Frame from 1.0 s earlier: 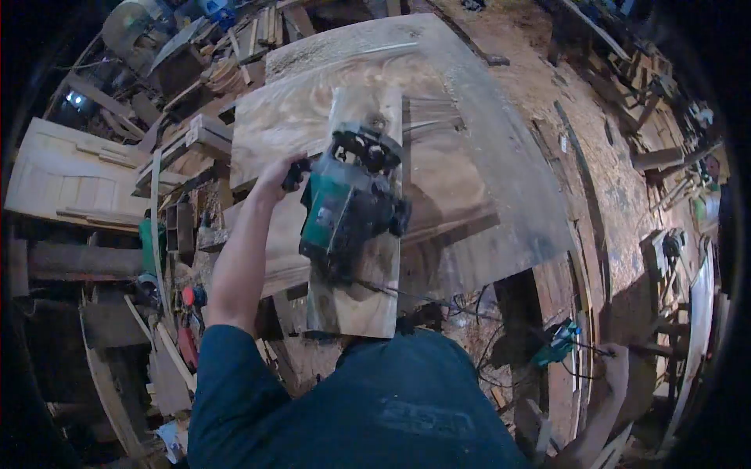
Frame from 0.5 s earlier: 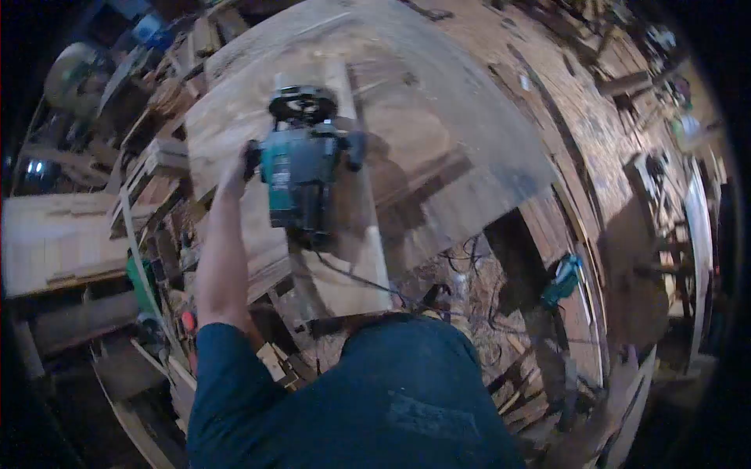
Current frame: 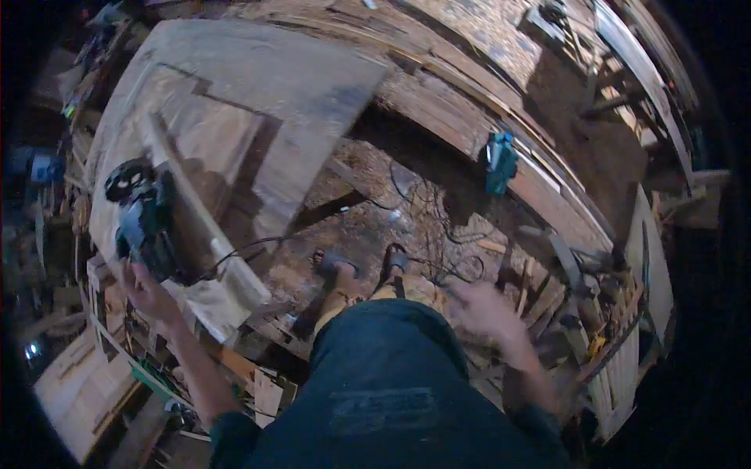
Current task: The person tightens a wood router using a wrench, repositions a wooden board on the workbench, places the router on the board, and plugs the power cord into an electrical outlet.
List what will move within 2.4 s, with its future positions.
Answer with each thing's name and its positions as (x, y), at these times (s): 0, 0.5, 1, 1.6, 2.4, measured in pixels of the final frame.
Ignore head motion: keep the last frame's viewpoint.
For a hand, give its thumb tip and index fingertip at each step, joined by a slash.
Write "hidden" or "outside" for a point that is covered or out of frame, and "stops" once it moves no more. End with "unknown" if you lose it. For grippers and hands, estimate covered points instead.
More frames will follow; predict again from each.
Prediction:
black router power cord: (334, 246) (417, 313) (356, 338) (351, 358) (392, 334)
left hand: (149, 265)/(141, 257) (312, 356)/(309, 356) (347, 355)/(345, 330) (286, 355)/(291, 362) (327, 337)/(321, 331)
right hand: (452, 306)/(453, 290) (508, 283)/(509, 273) (368, 342)/(362, 330) (420, 324)/(419, 326) (434, 310)/(425, 312)

